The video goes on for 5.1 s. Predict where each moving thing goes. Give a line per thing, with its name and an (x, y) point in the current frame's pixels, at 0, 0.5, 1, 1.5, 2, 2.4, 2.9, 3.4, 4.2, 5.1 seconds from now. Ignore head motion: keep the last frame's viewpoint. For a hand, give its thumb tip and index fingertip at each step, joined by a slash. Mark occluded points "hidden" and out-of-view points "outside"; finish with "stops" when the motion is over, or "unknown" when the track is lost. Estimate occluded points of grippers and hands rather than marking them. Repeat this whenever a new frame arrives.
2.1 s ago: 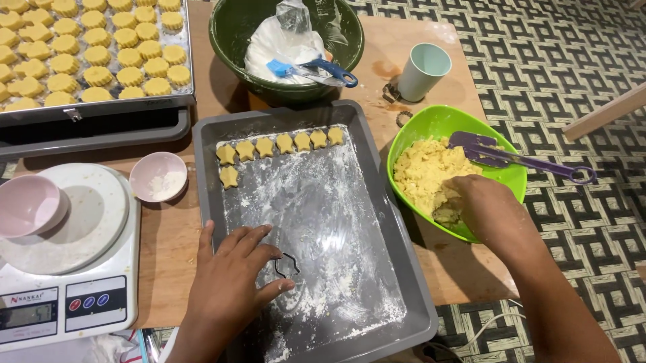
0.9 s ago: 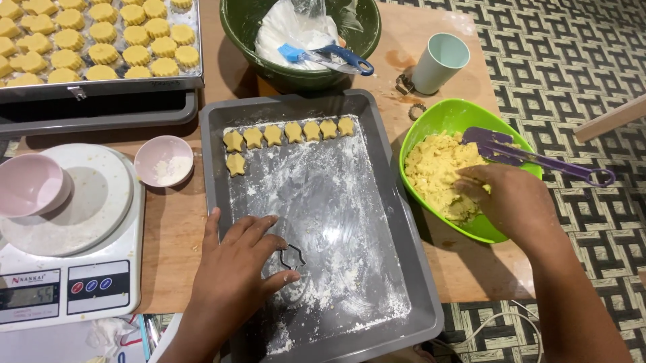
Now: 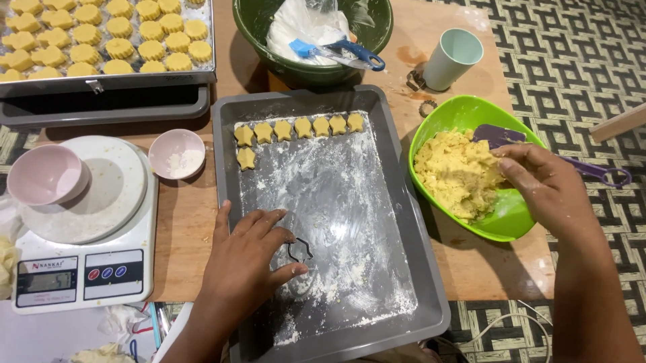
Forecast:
small piece of yellow dough: hidden hidden hidden hidden (521, 158) (517, 154) (512, 156) (512, 164) (512, 163) (505, 167)
right hand: (501, 162)/(493, 158) (481, 189)/(466, 170) (487, 179)/(483, 168) (494, 178)/(487, 157) (528, 150)/(509, 138) (518, 174)/(529, 171) (512, 157)/(501, 136) (516, 153)/(504, 130) (510, 159)/(501, 139) (551, 150)/(534, 181)

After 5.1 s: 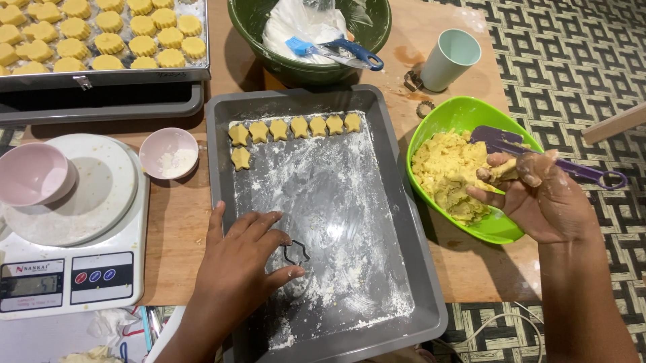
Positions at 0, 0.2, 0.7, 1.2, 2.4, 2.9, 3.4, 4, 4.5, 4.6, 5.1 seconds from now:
small piece of yellow dough: (503, 170) (500, 173) (507, 163) (505, 170) (493, 167) (323, 246) (311, 249) (297, 254) (302, 255) (304, 256) (298, 255)
right hand: (548, 154)/(531, 184) (571, 141)/(537, 192) (510, 167)/(495, 136) (509, 166)/(496, 158) (493, 173)/(489, 155) (334, 254)/(313, 228) (313, 258)/(297, 249) (310, 246)/(303, 232) (310, 264)/(318, 253) (319, 266)/(318, 248) (303, 259)/(318, 250)

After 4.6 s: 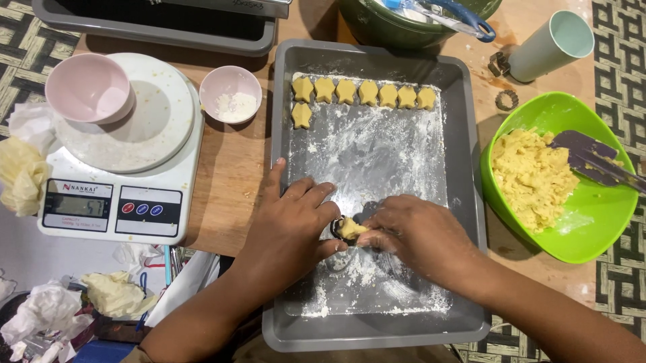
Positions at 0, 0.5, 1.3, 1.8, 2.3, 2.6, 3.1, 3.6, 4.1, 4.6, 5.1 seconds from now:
right hand: (365, 244)/(365, 225) (351, 234)/(366, 227) outside (427, 261)/(369, 221) (396, 244)/(353, 225) (412, 253)/(348, 224) (389, 231)/(346, 233) (373, 225)/(344, 227) (393, 229)/(357, 215) (390, 235)/(357, 217) (398, 267)/(358, 241)

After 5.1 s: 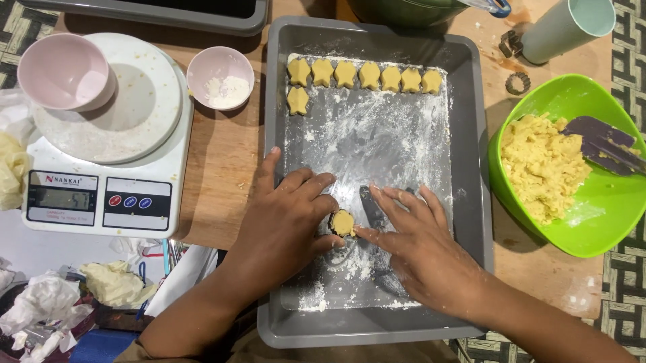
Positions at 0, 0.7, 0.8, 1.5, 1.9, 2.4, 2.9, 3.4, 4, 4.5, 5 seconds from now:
left hand: (337, 246)/(329, 213) (338, 245)/(330, 213) (339, 244)/(332, 211) (335, 242)/(328, 213) (336, 241)/(335, 210) (337, 246)/(331, 215) (335, 242)/(334, 212) (338, 246)/(335, 212) (328, 245)/(339, 214) (321, 244)/(330, 213) (334, 247)/(333, 222)
right hand: (396, 258)/(354, 232) (407, 241)/(352, 216) (408, 242)/(348, 218) (372, 239)/(336, 229) (404, 244)/(342, 227) (368, 238)/(350, 238) (396, 239)/(340, 225) (375, 233)/(349, 233) (382, 230)/(345, 229) (358, 223)/(332, 236) (389, 228)/(342, 236)

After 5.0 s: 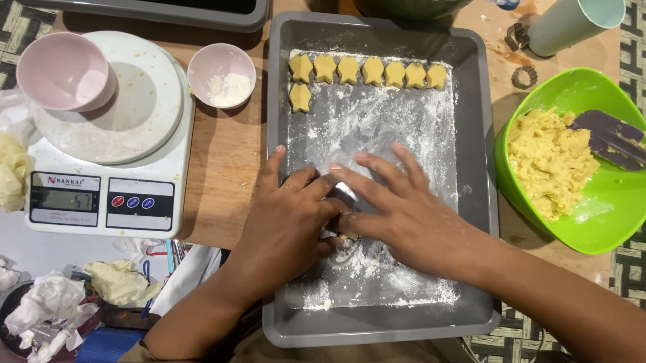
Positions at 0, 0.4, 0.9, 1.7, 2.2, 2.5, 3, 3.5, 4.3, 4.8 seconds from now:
left hand: (338, 245)/(337, 219) (341, 244)/(331, 218) (341, 246)/(335, 215) (338, 238)/(339, 212) (343, 239)/(339, 211) (344, 241)/(340, 209) (340, 234)/(331, 206) (342, 242)/(332, 211) stops
right hand: (394, 226)/(347, 234) (364, 248)/(341, 226) (403, 232)/(349, 219) (408, 241)/(358, 206) (399, 250)/(358, 217) (398, 269)/(358, 226) (411, 240)/(363, 193) (402, 246)/(361, 218) (410, 242)/(360, 218) (415, 241)/(351, 215)

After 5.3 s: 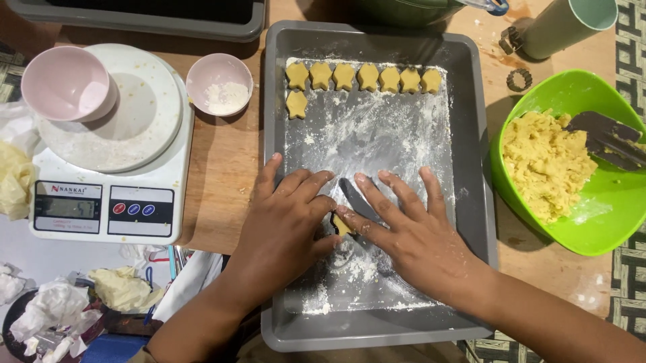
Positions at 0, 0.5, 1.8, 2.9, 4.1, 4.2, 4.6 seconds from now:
small piece of yellow dough: (342, 224) (345, 216) (344, 219) (349, 214) (349, 217) (348, 215) (347, 211)
left hand: (338, 242)/(330, 210) (335, 240)/(325, 210) (337, 240)/(333, 208) (334, 232)/(334, 208) (335, 231)/(320, 217) (333, 223)/(320, 214) (298, 207)/(317, 190)
right hand: (406, 237)/(339, 209) (403, 233)/(341, 218) (403, 238)/(348, 219) (404, 234)/(349, 228) (415, 228)/(355, 200) (415, 219)/(355, 195) (371, 238)/(342, 208)

